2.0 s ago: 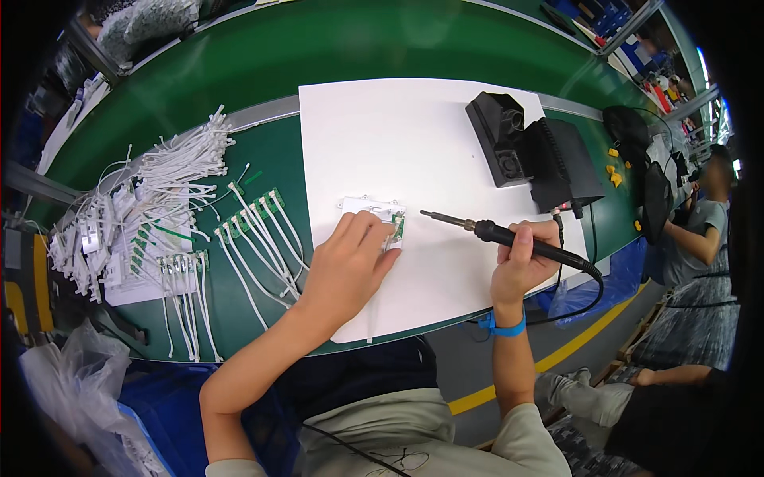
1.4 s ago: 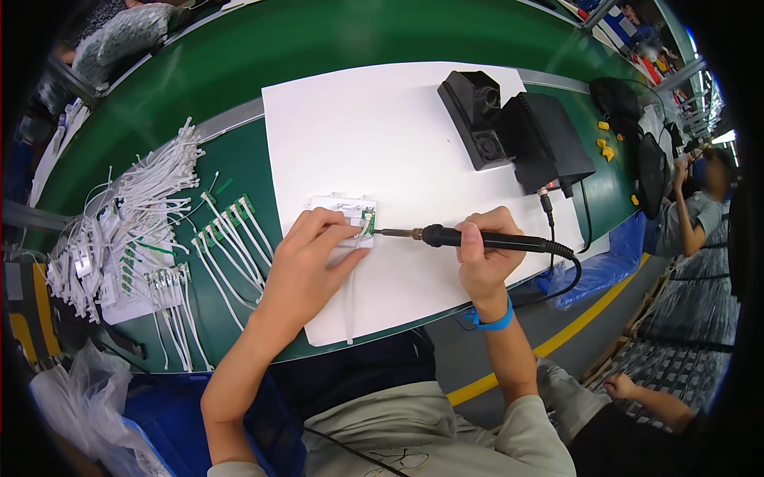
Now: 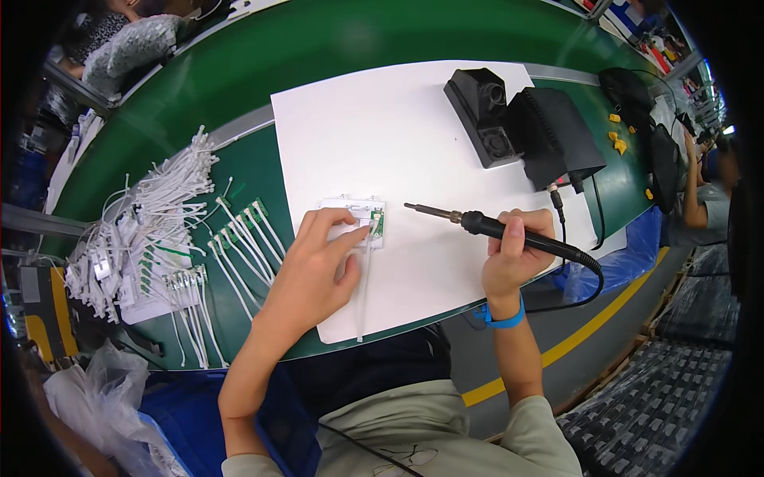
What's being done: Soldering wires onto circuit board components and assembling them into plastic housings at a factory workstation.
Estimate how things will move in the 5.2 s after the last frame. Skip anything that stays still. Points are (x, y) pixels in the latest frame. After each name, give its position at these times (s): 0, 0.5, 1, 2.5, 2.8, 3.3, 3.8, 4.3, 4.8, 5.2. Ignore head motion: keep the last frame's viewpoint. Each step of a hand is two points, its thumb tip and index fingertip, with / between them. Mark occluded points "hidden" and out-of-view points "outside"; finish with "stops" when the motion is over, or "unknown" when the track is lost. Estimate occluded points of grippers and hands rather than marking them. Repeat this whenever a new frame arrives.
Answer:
black soldering iron: (487, 225) (522, 210) (530, 204) (434, 224) (434, 228) (433, 226) (442, 226) (437, 228) (432, 226) (467, 213)
white plastic housing with wired circuit board: (355, 221) (361, 220) (353, 240) (375, 240) stops
left hand: (355, 256)/(360, 235) (375, 242)/(352, 218) (360, 263)/(350, 205) (381, 270)/(337, 229) (381, 273)/(337, 232) (380, 271)/(338, 228) stops
right hand: (513, 214)/(509, 225) (551, 207)/(537, 213) (560, 204)/(546, 208) (437, 214)/(450, 216) (441, 214)/(455, 219) (439, 215)/(452, 219) (449, 212)/(459, 218) (449, 215)/(458, 219) (437, 214)/(448, 218) (491, 202)/(491, 211)

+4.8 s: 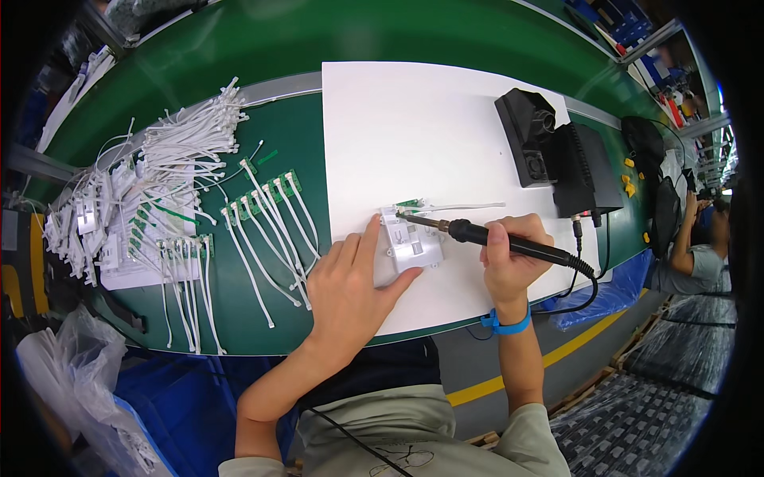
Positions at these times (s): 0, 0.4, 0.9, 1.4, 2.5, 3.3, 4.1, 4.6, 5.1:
black soldering iron: (475, 234) (514, 229) (566, 216) (589, 229) (575, 222) (556, 223) (469, 259) (454, 248) (448, 243)
white plastic housing with wired circuit board: (411, 237) (411, 236) (398, 225) (403, 237) (396, 230) (407, 236) (406, 224) stops
left hand: (409, 268)/(376, 216) (407, 267)/(377, 214) (455, 225)/(457, 207) (384, 201)/(379, 195) (343, 273)/(373, 237) (405, 269)/(390, 232) (416, 260)/(393, 233) stops
right hand: (484, 223)/(491, 228) (539, 222)/(534, 230) (591, 225)/(578, 227) (600, 228)/(587, 226) (586, 216)/(576, 215) (572, 215)/(563, 213) (478, 248)/(500, 254) (462, 231)/(482, 241) (460, 225)/(479, 236)

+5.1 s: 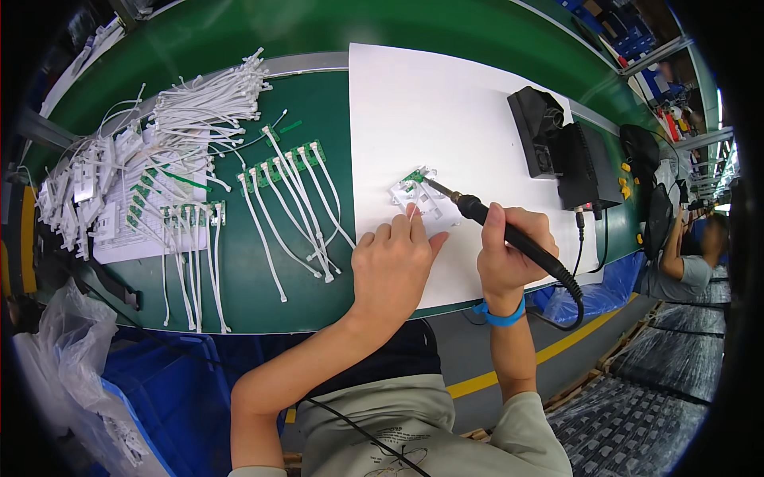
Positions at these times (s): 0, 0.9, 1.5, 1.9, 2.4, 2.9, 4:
black soldering iron: (480, 212) (481, 222) (611, 164) (586, 135) (573, 128) (565, 133) (565, 133)
left hand: (437, 237)/(413, 210) (438, 237)/(413, 209) (435, 239)/(410, 215) (435, 236)/(408, 208) (431, 231)/(408, 204) (419, 231)/(400, 203) (342, 280)/(334, 239)
right hand: (482, 202)/(499, 214) (490, 213)/(502, 228) (620, 154)/(615, 169) (584, 120)/(582, 135) (562, 108)/(560, 121) (458, 204)/(469, 199) (408, 232)/(448, 200)

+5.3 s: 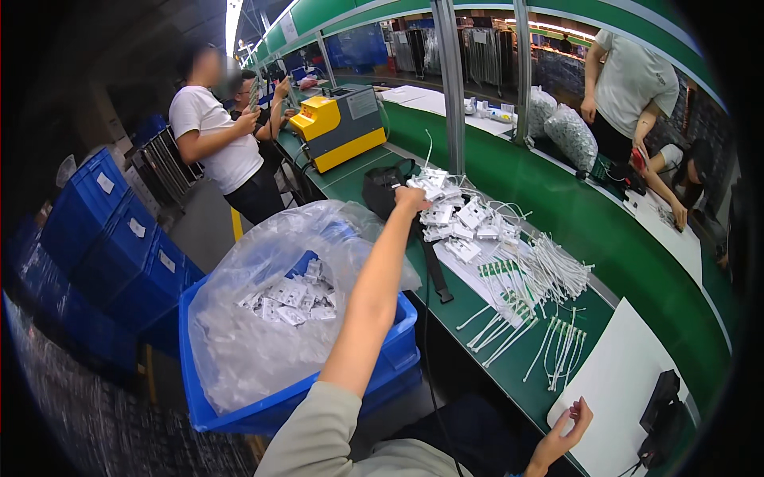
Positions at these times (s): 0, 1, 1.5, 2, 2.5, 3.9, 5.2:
white plastic housing: hidden hidden hidden (334, 303) (305, 322) (321, 297) (532, 374)
small green circuit board with white wire: hidden hidden hidden hidden hidden (575, 310) (563, 339)
left hand: (424, 191)/(419, 193) (448, 205)/(435, 194) (324, 257)/(320, 250) (344, 315)/(341, 298) (316, 338)/(315, 323) (312, 252)/(328, 275) (512, 351)/(535, 363)
right hand: (568, 413)/(580, 401) (569, 430)/(580, 419) (563, 438)/(575, 426) (560, 437)/(569, 425) (557, 440)/(564, 428) (571, 312)/(575, 315) (542, 336)/(541, 332)

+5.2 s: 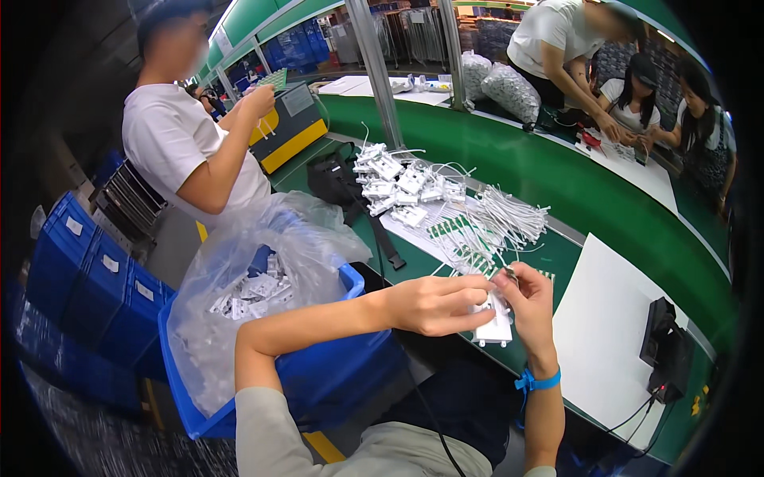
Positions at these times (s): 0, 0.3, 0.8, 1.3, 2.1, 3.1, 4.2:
white plastic housing: (492, 320) (465, 316) (465, 295) (451, 298) (451, 308) (440, 296) (507, 285)
small green circuit board with white wire: (509, 273) (492, 275) (483, 275) (468, 288) (459, 288) (454, 285) (529, 276)
left hand: (465, 299)/(491, 307) (440, 296)/(467, 309) (454, 293)/(464, 273) (455, 297)/(458, 279) (456, 310)/(461, 291) (450, 288)/(447, 288) (527, 287)/(522, 279)
right hand: (495, 279)/(495, 276) (482, 285)/(483, 282) (485, 282)/(487, 277) (477, 295)/(482, 282) (470, 296)/(472, 286) (469, 305)/(474, 305) (531, 292)/(529, 295)

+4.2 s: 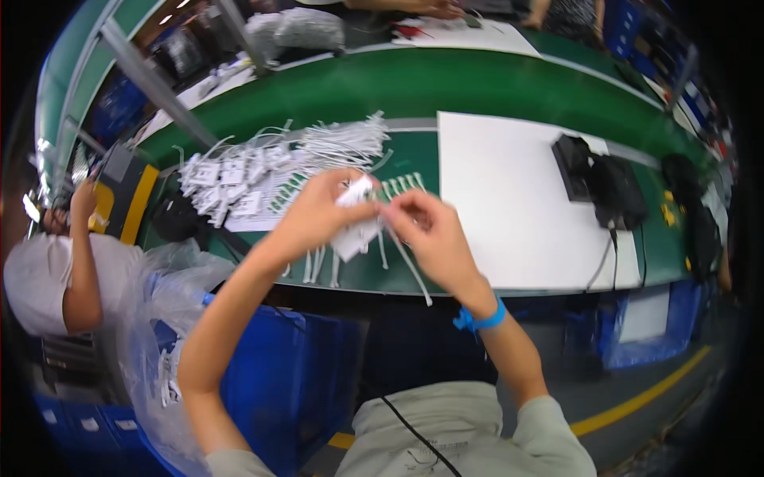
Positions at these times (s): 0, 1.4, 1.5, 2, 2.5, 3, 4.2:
black soldering iron: (591, 160) (591, 160) (591, 160) (591, 160) (592, 159) (614, 173) (569, 201)
white plastic housing: (357, 219) (485, 222) (484, 221) (484, 224) (483, 228) (482, 227) (475, 230)
small green circuit board with white wire: (375, 197) (493, 209) (492, 209) (496, 216) (495, 220) (496, 220) (490, 229)
left hand: (379, 209)/(372, 203) (492, 217)/(469, 203) (489, 218)/(469, 201) (484, 231)/(476, 205) (486, 249)/(479, 217) (483, 247)/(481, 214) (453, 248)/(485, 234)
right hand: (385, 212)/(388, 215) (503, 245)/(510, 238) (500, 250)/(506, 239) (573, 171)/(590, 173) (588, 147)/(587, 158) (614, 167)/(616, 176) (577, 195)/(576, 195)

